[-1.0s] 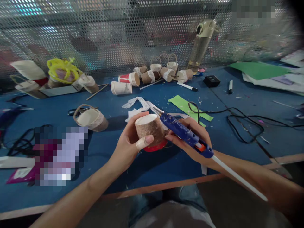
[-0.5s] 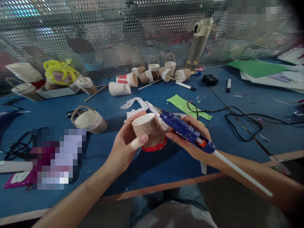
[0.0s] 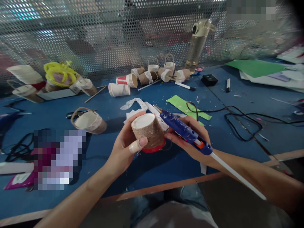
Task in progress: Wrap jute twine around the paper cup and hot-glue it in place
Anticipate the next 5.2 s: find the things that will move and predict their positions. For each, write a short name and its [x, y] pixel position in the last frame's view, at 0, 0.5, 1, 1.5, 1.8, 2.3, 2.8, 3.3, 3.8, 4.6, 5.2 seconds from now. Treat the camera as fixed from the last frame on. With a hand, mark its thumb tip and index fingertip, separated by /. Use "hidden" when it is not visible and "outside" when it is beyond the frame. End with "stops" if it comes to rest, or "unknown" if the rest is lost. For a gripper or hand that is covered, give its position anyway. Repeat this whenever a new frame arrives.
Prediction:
twine-wrapped red paper cup: [148, 132] [136, 126] [131, 122] [135, 126] stops
blue hot glue gun: [185, 132] [186, 138] [191, 142] [196, 141] [195, 144] [189, 146] [188, 147] [186, 144] [185, 142] [184, 142] [183, 144]
left hand: [145, 138]/[144, 115] [128, 121]/[136, 116] [118, 116]/[130, 114] [125, 123]/[135, 114] [125, 123]/[134, 116] [126, 125]/[133, 114] [127, 123]/[133, 113] [127, 121]/[126, 106] [127, 121]/[125, 105] [123, 118]/[126, 106] [126, 118]/[128, 107]
right hand: [167, 139]/[174, 131] [167, 144]/[171, 140] [172, 145]/[179, 145] [178, 142]/[188, 145] [178, 145]/[190, 145] [178, 145]/[189, 145] [178, 145]/[189, 145] [177, 143]/[189, 144] [176, 142]/[189, 143] [175, 143]/[188, 144] [176, 144]/[188, 145]

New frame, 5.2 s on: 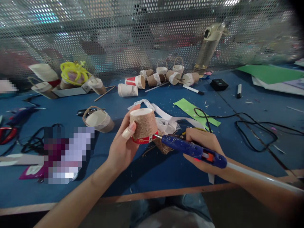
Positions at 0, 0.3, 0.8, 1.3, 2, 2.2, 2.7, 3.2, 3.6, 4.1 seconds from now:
twine-wrapped red paper cup: [143, 126] [143, 126] [142, 127] [142, 127] [143, 127] [149, 129] [158, 133] [152, 129] [149, 130] [151, 132]
blue hot glue gun: [191, 149] [191, 149] [191, 149] [192, 149] [193, 143] [199, 139] [195, 137] [198, 138] [209, 141] [202, 131]
jute twine spool: [163, 146] [163, 146] [163, 146] [163, 146] [163, 146] [163, 146] [169, 149] [164, 148] stops
left hand: [136, 119]/[138, 108] [133, 119]/[138, 107] [132, 118]/[140, 110] [131, 117]/[138, 109] [132, 118]/[141, 113] [138, 121]/[147, 116] [147, 128]/[153, 118] [147, 125]/[146, 115] [151, 128]/[144, 116] [151, 129]/[145, 118]
right hand: [183, 149]/[196, 150] [183, 149]/[197, 150] [183, 149]/[196, 150] [182, 149]/[197, 150] [185, 143]/[196, 146] [181, 143]/[188, 141] [177, 143]/[182, 140] [176, 149]/[179, 142] [179, 145]/[190, 145] [178, 138]/[187, 141]

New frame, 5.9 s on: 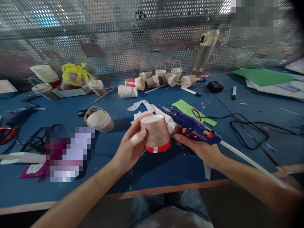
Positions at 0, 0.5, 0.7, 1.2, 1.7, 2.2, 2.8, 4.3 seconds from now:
twine-wrapped red paper cup: [156, 134] [145, 128] [144, 127] [143, 127] [143, 126] [141, 127] [141, 127] [144, 127]
blue hot glue gun: [193, 126] [194, 144] [194, 144] [192, 150] [191, 152] [190, 149] [190, 149] [189, 151]
left hand: [145, 129]/[151, 116] [135, 121]/[143, 112] [133, 120]/[142, 113] [136, 123]/[140, 115] [136, 122]/[138, 110] [137, 123]/[139, 110] [133, 119]/[138, 110] [134, 118]/[140, 114]
right hand: [173, 136]/[181, 135] [176, 149]/[189, 148] [178, 147]/[190, 149] [181, 150]/[193, 149] [182, 147]/[193, 150] [181, 147]/[195, 149] [181, 147]/[195, 149] [180, 148]/[192, 150]

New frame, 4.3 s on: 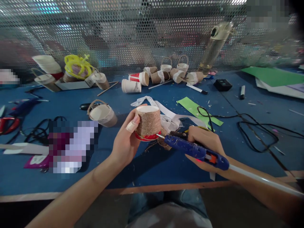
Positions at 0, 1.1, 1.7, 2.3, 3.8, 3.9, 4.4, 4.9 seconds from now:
twine-wrapped red paper cup: [148, 123] [153, 122] [163, 126] [153, 122] [157, 131] [157, 131] [161, 133] [164, 133]
blue hot glue gun: [194, 150] [199, 132] [194, 123] [200, 123] [206, 127] [205, 127] [204, 126] [203, 126]
jute twine spool: [165, 143] [165, 143] [169, 146] [168, 142] [170, 146] [171, 146] hidden hidden
left hand: [138, 114]/[145, 110] [139, 114]/[145, 112] [149, 123]/[153, 112] [144, 119]/[143, 109] [149, 120]/[155, 114] [149, 120]/[156, 114] [150, 123]/[158, 114] [150, 124]/[158, 117]
right hand: [185, 147]/[198, 150] [181, 138]/[186, 131] [173, 144]/[174, 129] [178, 135]/[180, 136] [180, 136]/[187, 137] [180, 136]/[187, 137] [179, 135]/[185, 135] [178, 138]/[186, 133]

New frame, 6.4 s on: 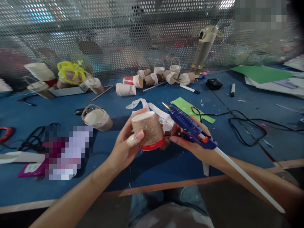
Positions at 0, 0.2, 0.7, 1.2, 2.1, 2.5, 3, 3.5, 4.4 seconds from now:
twine-wrapped red paper cup: [149, 130] [138, 127] [143, 127] [139, 124] stops
blue hot glue gun: [190, 127] [184, 130] [229, 137] [199, 142] [190, 148] [190, 147] [190, 147] [188, 151] [189, 147]
jute twine spool: [164, 144] [161, 142] [167, 135] [162, 144] stops
left hand: [143, 131]/[146, 111] [129, 127]/[136, 104] [137, 129]/[143, 114] [128, 119]/[141, 112] [132, 122]/[136, 108] [129, 121]/[131, 108] [128, 118]/[135, 111] [132, 121]/[136, 113] [126, 117]/[134, 117]
right hand: [171, 140]/[177, 133] [169, 141]/[173, 134] [188, 135]/[194, 135] [179, 145]/[187, 146] [179, 148]/[192, 148] [180, 146]/[192, 148] [179, 146]/[192, 148] [179, 149]/[192, 150] [180, 149]/[192, 148]

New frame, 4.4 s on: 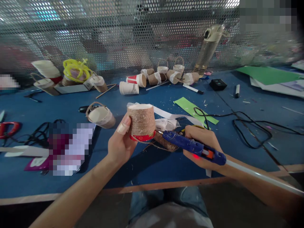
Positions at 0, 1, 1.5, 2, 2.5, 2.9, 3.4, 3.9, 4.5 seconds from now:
twine-wrapped red paper cup: [142, 123] [145, 124] [142, 123] [150, 121] [151, 122] [152, 123] [152, 124] [153, 127] [155, 128]
blue hot glue gun: [192, 146] [191, 151] [192, 147] [195, 131] [194, 131] [192, 131] [196, 134] [202, 133] [198, 125]
left hand: [130, 115]/[137, 115] [134, 116]/[141, 106] [130, 113]/[139, 108] [141, 120]/[141, 110] [146, 123]/[141, 111] [149, 122]/[143, 111] [151, 125]/[143, 112] [157, 128]/[146, 114] [157, 129]/[148, 115]
right hand: [182, 148]/[195, 147] [181, 149]/[195, 150] [182, 148]/[195, 148] [174, 146]/[178, 129] unknown

